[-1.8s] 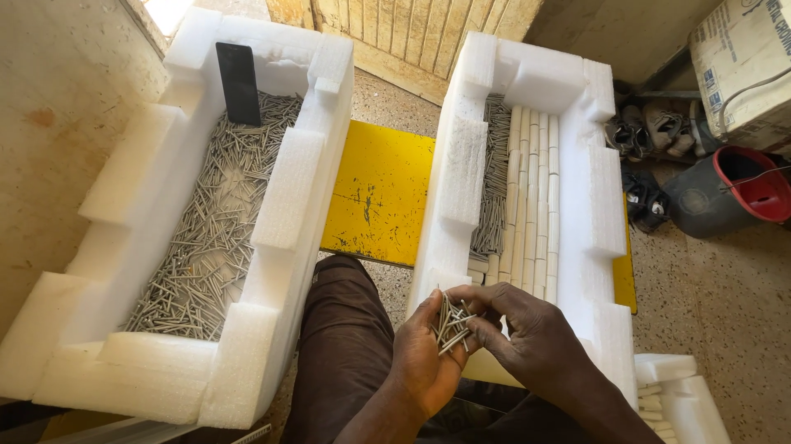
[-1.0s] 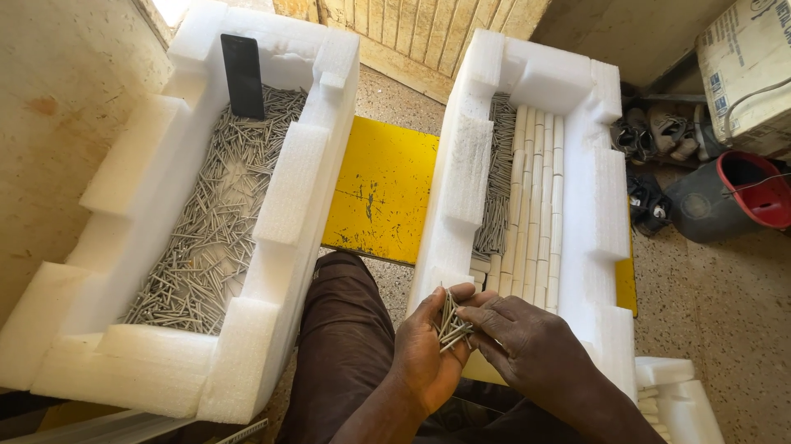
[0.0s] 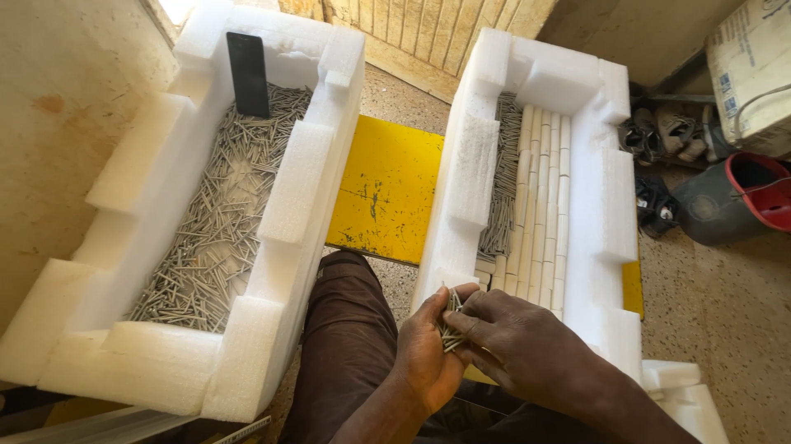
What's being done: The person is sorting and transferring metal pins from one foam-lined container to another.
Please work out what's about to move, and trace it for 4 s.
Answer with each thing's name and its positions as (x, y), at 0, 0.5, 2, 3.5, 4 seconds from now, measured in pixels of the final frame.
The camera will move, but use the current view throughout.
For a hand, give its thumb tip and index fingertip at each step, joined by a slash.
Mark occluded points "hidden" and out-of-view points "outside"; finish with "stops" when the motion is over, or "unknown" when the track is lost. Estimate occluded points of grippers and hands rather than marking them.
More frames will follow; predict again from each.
bunch of metal pins: (451, 323) (446, 327) (448, 312) hidden (450, 301)
left hand: (441, 288)/(476, 287) (440, 285)/(470, 280) (439, 284)/(471, 278) (419, 288)/(428, 299) (411, 266)/(464, 270)
right hand: (460, 357)/(438, 310) (456, 336)/(440, 313) (464, 317)/(445, 311) (510, 104)/(508, 101) (518, 242)/(510, 234)

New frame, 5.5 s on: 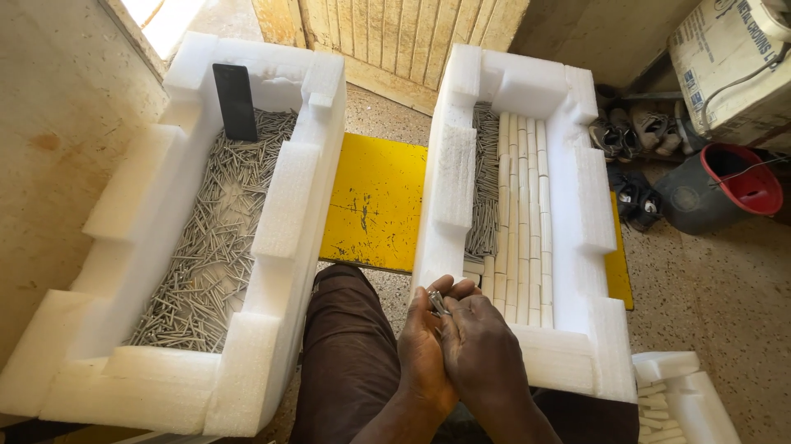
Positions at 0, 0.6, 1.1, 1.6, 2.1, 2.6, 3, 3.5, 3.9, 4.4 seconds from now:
bunch of metal pins: (438, 303) (441, 322) (439, 322) (436, 320) (437, 317) (440, 320) (438, 318) (440, 318) (468, 321) (460, 299)
left hand: (419, 291)/(449, 282) (422, 293)/(443, 297) (418, 295)/(435, 299) (415, 290)/(438, 295) (416, 290)/(447, 294) (419, 293)/(442, 299) (416, 288)/(436, 291) (445, 284)/(455, 276) (478, 291)/(487, 307) (457, 269)/(478, 278)
right hand: (444, 319)/(447, 295) (455, 358)/(449, 333) (445, 359)/(444, 340) (448, 345)/(445, 328) (444, 338)/(449, 322) (449, 342)/(449, 334) (461, 347)/(461, 344) (511, 327)/(493, 307) (488, 308)/(468, 304) (499, 305)/(483, 285)

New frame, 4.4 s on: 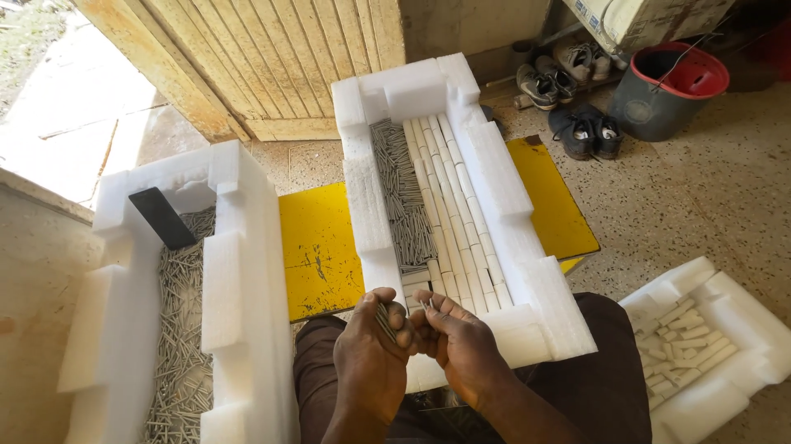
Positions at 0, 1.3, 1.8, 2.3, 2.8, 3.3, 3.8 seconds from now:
bunch of metal pins: (388, 319) (457, 295) (451, 291) (460, 257) (414, 154) hidden hidden
left hand: (370, 295)/(392, 296) (433, 308)/(438, 272) (450, 316)/(447, 309) (434, 314)/(429, 310) (441, 331)/(436, 329) unknown
right hand: (430, 309)/(415, 295) (477, 270)/(452, 259) (465, 263)/(439, 262) (464, 233)/(445, 239) (405, 145)/(403, 142) (379, 99)/(398, 103) (398, 146)/(394, 151)

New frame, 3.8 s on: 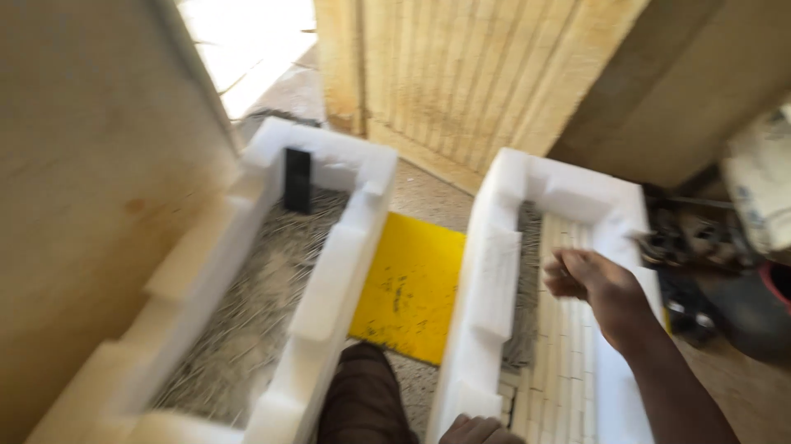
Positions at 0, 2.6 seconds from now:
right hand: (571, 255)/(557, 253) outside/(563, 428)

